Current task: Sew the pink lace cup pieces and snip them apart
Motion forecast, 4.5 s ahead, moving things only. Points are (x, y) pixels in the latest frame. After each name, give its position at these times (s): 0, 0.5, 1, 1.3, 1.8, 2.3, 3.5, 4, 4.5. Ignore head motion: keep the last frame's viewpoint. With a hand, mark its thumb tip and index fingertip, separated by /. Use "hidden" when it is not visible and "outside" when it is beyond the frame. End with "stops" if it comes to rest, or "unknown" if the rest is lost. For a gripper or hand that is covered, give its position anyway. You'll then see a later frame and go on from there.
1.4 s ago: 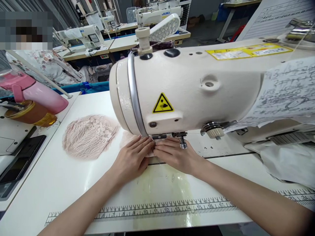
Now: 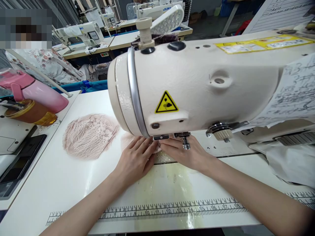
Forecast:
left hand: (154, 154)/(159, 142) (155, 153)/(160, 143) (152, 152)/(156, 149) (149, 151)/(153, 150) (151, 153)/(159, 144) (148, 154)/(158, 144) (154, 155)/(159, 141) (156, 154)/(160, 142) (154, 154)/(160, 146)

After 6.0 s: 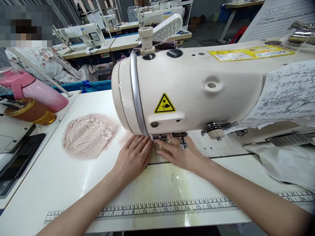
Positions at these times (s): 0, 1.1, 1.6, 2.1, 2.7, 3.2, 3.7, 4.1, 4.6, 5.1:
pink lace cup piece: (137, 139) (137, 138) (145, 136) (144, 137) (144, 137) (144, 137) (144, 137) (144, 137) hidden hidden
pink lace cup piece: (90, 136) (90, 136) (90, 136) (75, 139) (90, 137) (151, 181) (153, 185) (150, 173) (149, 165) (148, 162)
left hand: (150, 151)/(153, 141) (150, 150)/(153, 138) (148, 135)/(146, 136) (110, 126)/(112, 114) (74, 128)/(78, 132) (149, 173)/(151, 170) (155, 166)/(158, 155) (154, 158)/(159, 145) (152, 154)/(159, 142) (152, 152)/(159, 141)
right hand: (162, 150)/(154, 142) (163, 146)/(156, 135) (162, 143)/(159, 135) (168, 141)/(162, 139) (164, 141)/(163, 138) (165, 139)/(162, 135) (168, 150)/(163, 154) (171, 145)/(162, 149) (169, 144)/(162, 148) (170, 142)/(164, 148)

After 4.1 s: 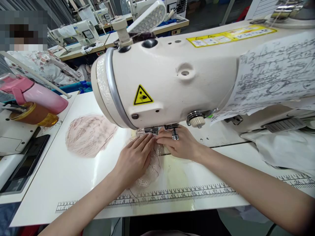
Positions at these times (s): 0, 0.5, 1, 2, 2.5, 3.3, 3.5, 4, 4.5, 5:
pink lace cup piece: (145, 164) (144, 157) (143, 155) (142, 153) (140, 153) (141, 145) (143, 142) (141, 140) (142, 143) (141, 144)
left hand: (150, 151)/(155, 138) (149, 147)/(155, 136) (149, 146)/(155, 134) (150, 144)/(156, 133) (150, 145)/(156, 134) (136, 160)/(137, 157) (141, 155)/(145, 153) (140, 146)/(147, 149) (147, 152)/(155, 138) (148, 151)/(155, 136)
right hand: (166, 137)/(158, 142) (164, 137)/(158, 141) (165, 135)/(160, 141) (164, 135)/(159, 139) (164, 135)/(158, 137) (160, 147)/(156, 147) (160, 147)/(159, 149) (161, 141)/(159, 147) (160, 144)/(155, 149) (158, 145)/(153, 149)

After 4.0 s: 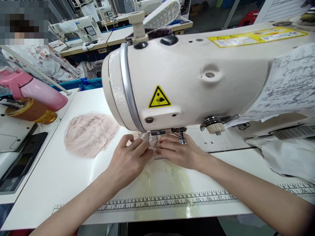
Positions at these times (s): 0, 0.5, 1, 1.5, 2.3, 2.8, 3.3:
left hand: (143, 148)/(151, 152) (150, 154)/(159, 140) (151, 154)/(159, 139) (149, 152)/(157, 137) (152, 150)/(157, 135) (152, 151)/(157, 137) (153, 148)/(158, 137)
right hand: (166, 144)/(163, 150) (164, 147)/(158, 151) (161, 148)/(156, 152) (160, 148)/(156, 151) (165, 140)/(160, 145) unknown

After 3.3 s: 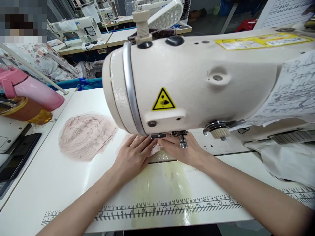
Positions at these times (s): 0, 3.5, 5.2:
pink lace cup piece: (143, 144) (139, 141) (142, 153)
left hand: (152, 151)/(157, 140) (145, 147)/(151, 141) (147, 163)/(157, 144)
right hand: (169, 140)/(161, 141) (165, 144)/(158, 145) (157, 165)/(155, 168)

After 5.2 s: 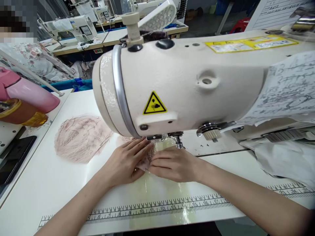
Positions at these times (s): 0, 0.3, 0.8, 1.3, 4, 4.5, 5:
pink lace cup piece: (139, 153) (140, 154) (140, 153) (141, 150) (133, 140) stops
left hand: (144, 164)/(154, 145) (142, 161)/(153, 144) (145, 161)/(153, 141) (149, 161)/(153, 139) (144, 149)/(151, 141) (145, 148)/(152, 140) (146, 150)/(151, 140)
right hand: (154, 166)/(152, 168) (153, 168)/(151, 170) (154, 166)/(151, 167) (159, 155)/(156, 160) unknown

